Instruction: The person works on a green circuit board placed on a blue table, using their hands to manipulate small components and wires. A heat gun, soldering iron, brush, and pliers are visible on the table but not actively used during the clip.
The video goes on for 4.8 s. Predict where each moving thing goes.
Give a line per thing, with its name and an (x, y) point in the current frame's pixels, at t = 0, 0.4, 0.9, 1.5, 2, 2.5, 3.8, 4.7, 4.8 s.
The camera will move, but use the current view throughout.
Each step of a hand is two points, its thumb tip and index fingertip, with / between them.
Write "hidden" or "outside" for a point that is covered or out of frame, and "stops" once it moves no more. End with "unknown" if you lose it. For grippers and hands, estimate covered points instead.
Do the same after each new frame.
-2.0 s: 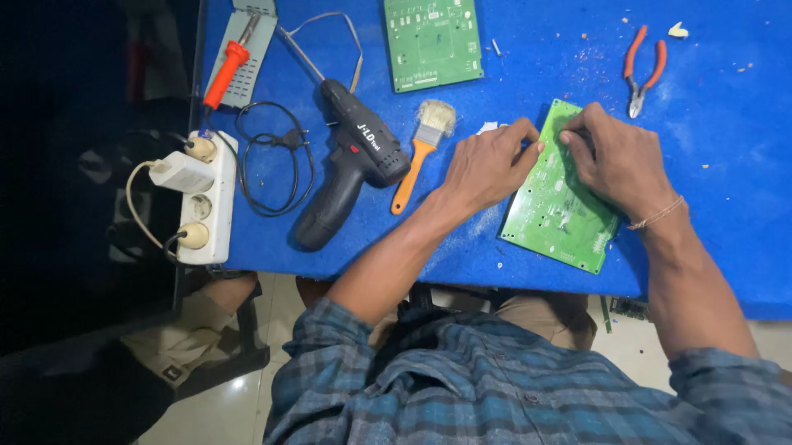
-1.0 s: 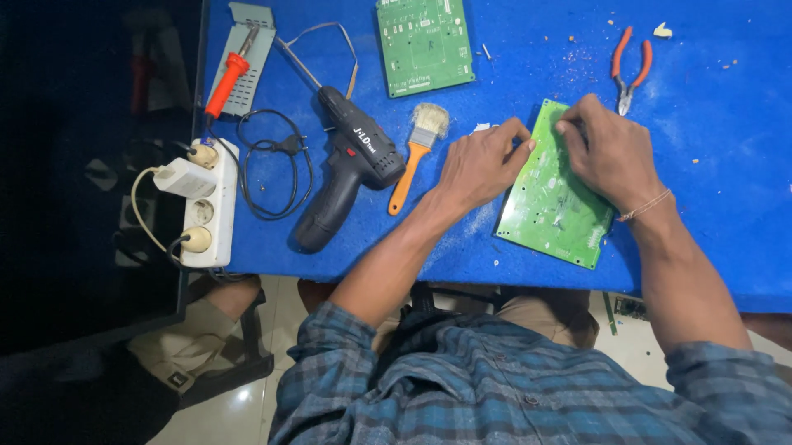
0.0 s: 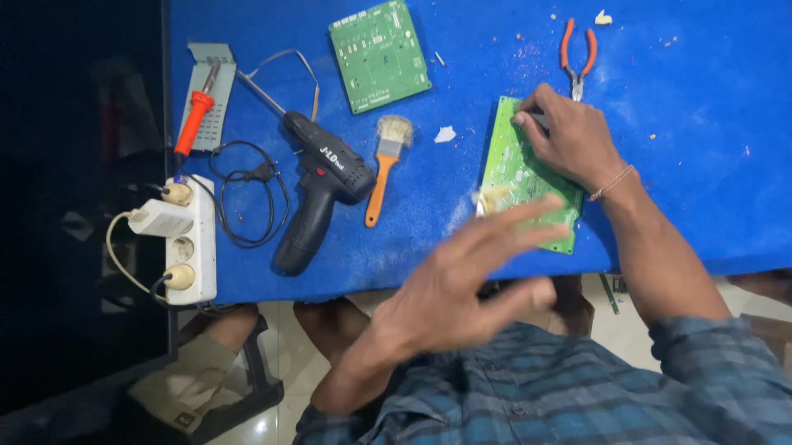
crumpled yellowish scrap: (490, 197) (446, 173) (436, 173) (426, 174) (426, 174) (426, 174) hidden hidden hidden
left hand: (550, 288)/(566, 231) (438, 165)/(441, 158) (442, 201)/(429, 173) outside outside outside (495, 138)/(484, 126) (488, 132)/(478, 137) (489, 130)/(479, 138)
right hand: (519, 117)/(528, 112) (519, 115)/(527, 113) (521, 118)/(527, 112) (521, 116)/(527, 111) (522, 117)/(528, 111) (520, 118)/(527, 110) (521, 115)/(527, 108) (509, 140)/(516, 129) (509, 137)/(519, 126)

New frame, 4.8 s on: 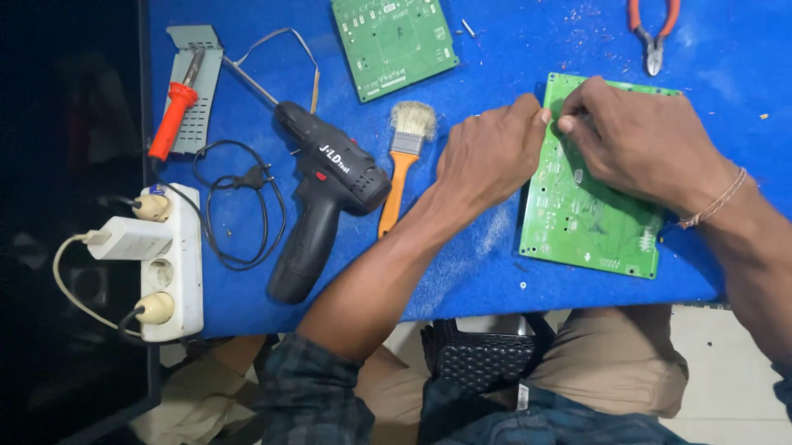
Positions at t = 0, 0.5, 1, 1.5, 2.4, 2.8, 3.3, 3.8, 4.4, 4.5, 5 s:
right hand: (568, 124)/(580, 108) (567, 122)/(593, 117) (565, 119)/(590, 116) (563, 121)/(580, 104) (559, 130)/(584, 117) (559, 138)/(586, 119) (560, 129)/(591, 119) (560, 140)/(589, 125) (567, 134)/(596, 118) (566, 133)/(596, 118) (556, 139)/(589, 127)

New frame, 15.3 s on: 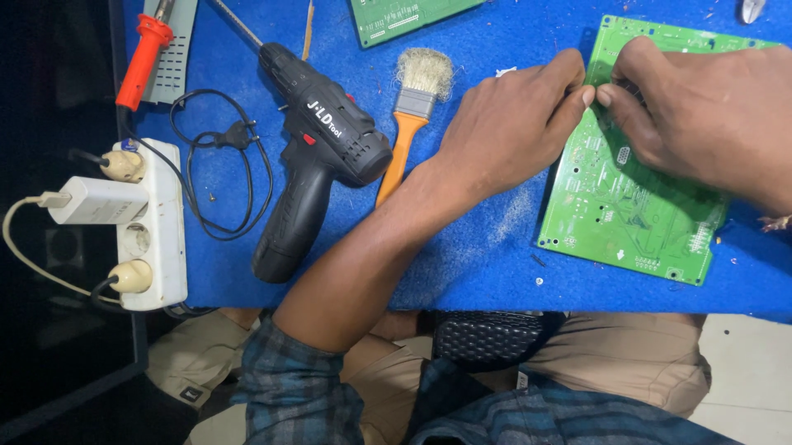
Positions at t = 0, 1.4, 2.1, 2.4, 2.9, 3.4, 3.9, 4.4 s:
right hand: (606, 83)/(650, 80) (610, 82)/(653, 81) (609, 87)/(640, 74) stops

